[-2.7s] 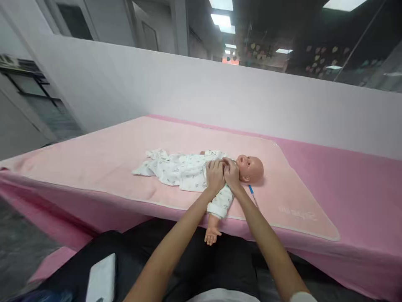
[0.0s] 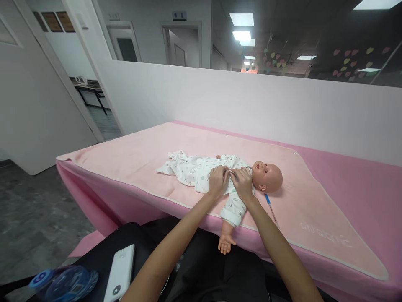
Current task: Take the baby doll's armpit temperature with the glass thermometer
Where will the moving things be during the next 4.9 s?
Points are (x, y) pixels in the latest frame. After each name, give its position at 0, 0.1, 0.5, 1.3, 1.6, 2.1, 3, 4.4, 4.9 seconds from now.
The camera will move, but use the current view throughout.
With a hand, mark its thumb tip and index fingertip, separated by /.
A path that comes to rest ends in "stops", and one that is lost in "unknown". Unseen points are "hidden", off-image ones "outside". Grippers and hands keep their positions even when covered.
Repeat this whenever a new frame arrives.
glass thermometer with blue cap: (271, 209) (271, 209) (271, 209) (271, 209) (271, 209) (271, 209) (271, 209) (275, 209) (245, 163)
left hand: (228, 171)/(229, 171) (228, 171)/(229, 171) (228, 172)/(230, 171) (213, 172)/(216, 173) (212, 171)/(214, 173) (213, 169)/(217, 170) (214, 172)/(217, 172) unknown
right hand: (232, 173)/(229, 172) (231, 173)/(229, 173) (232, 173)/(230, 173) (233, 173)/(232, 174) (234, 173)/(232, 174) (233, 173)/(232, 174) (234, 173)/(232, 174) (286, 220)/(282, 217) (251, 163)/(249, 169)

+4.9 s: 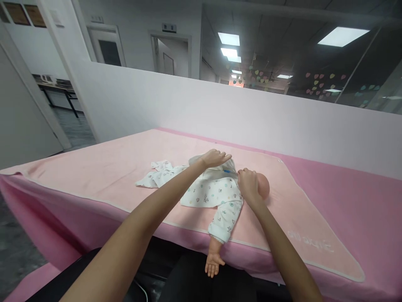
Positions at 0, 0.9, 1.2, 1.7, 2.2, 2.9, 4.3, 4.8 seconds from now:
left hand: (222, 158)/(226, 161) (203, 163)/(214, 163) (192, 178)/(188, 181) (219, 159)/(218, 159) (223, 167)/(217, 168) stops
right hand: (240, 173)/(238, 179) (237, 169)/(233, 172) (239, 182)/(235, 184) (254, 171)/(252, 174) (261, 173)/(255, 175) (264, 173)/(249, 176) (265, 177)/(254, 177) (264, 175)/(259, 173)

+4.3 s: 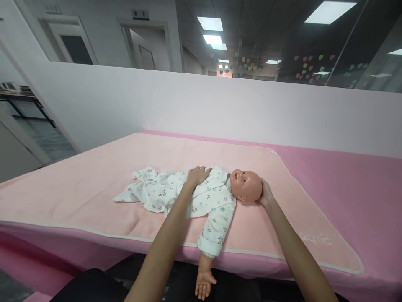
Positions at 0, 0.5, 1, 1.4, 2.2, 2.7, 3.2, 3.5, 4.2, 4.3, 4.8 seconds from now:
glass thermometer with blue cap: hidden hidden hidden hidden hidden (239, 127) (240, 126) (243, 124) (228, 141) (234, 159) (260, 219)
left hand: (210, 172)/(210, 170) (210, 169)/(208, 168) (214, 169)/(216, 166) (218, 171)/(215, 179) (213, 166)/(215, 170) (223, 178)/(223, 178) stops
right hand: (257, 175)/(247, 176) (256, 173)/(251, 171) (257, 172)/(245, 176) (228, 175)/(229, 181) (226, 173)/(223, 176) (258, 134)/(257, 133) (262, 130)/(258, 133) (270, 127)/(260, 134) (252, 137)/(249, 145) (255, 156)/(253, 166) (273, 220)/(274, 226)

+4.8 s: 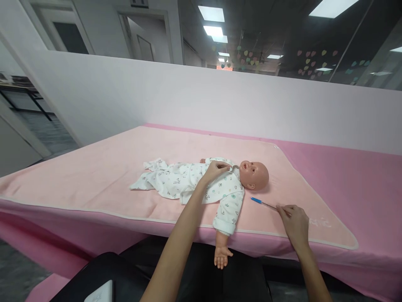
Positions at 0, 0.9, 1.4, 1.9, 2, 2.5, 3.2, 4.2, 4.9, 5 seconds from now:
left hand: (231, 168)/(232, 168) (228, 168)/(230, 167) (230, 171)/(231, 169) (230, 169)/(232, 171) (229, 167)/(230, 172) (230, 172)/(229, 169) (229, 170)/(227, 169) (196, 178)/(203, 174) (213, 178)/(216, 173) (214, 177)/(216, 174)
right hand: (279, 205)/(279, 211) (233, 172)/(228, 169) (232, 172)/(229, 168) (232, 173)/(229, 168) (231, 173)/(228, 169) (232, 173)/(228, 173) (229, 174)/(226, 170) (219, 174)/(217, 175) stops

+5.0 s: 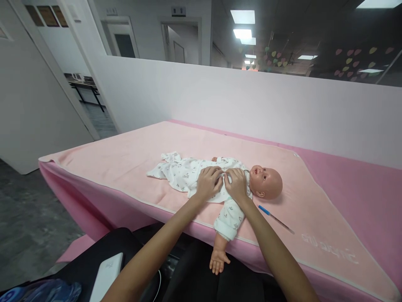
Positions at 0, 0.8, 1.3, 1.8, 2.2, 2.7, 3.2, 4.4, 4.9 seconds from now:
left hand: (222, 177)/(225, 173) (219, 176)/(221, 180) (224, 176)/(225, 175) (208, 177)/(209, 171) (196, 173)/(202, 172) (208, 179)/(213, 175) (209, 180)/(212, 177) (211, 181)/(213, 182) (204, 166)/(206, 168)
right hand: (227, 174)/(224, 175) (228, 174)/(224, 176) (228, 174)/(225, 176) (230, 175)/(226, 174) (207, 178)/(208, 176) (213, 180)/(210, 181) (213, 176)/(211, 178) (215, 175)/(213, 176) (217, 181)/(216, 176)

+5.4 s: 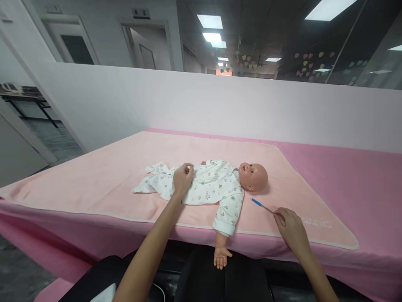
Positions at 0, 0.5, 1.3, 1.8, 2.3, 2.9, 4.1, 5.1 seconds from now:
glass thermometer with blue cap: (266, 208) (259, 201) (256, 207) (277, 176) (256, 205) (263, 202) (263, 208) (266, 207)
left hand: (191, 168)/(194, 168) (191, 168)/(194, 168) (192, 168)/(194, 169) (192, 168)/(194, 169) (192, 168)/(194, 169) (191, 168)/(193, 168) (230, 175)/(231, 174) (226, 177)/(229, 176)
right hand: (276, 215)/(273, 216) (260, 194)/(258, 202) (257, 197)/(256, 206) (262, 183)/(253, 189) (262, 202)/(256, 208) (270, 195)/(261, 201) (266, 212)/(260, 207) (230, 178)/(223, 171)

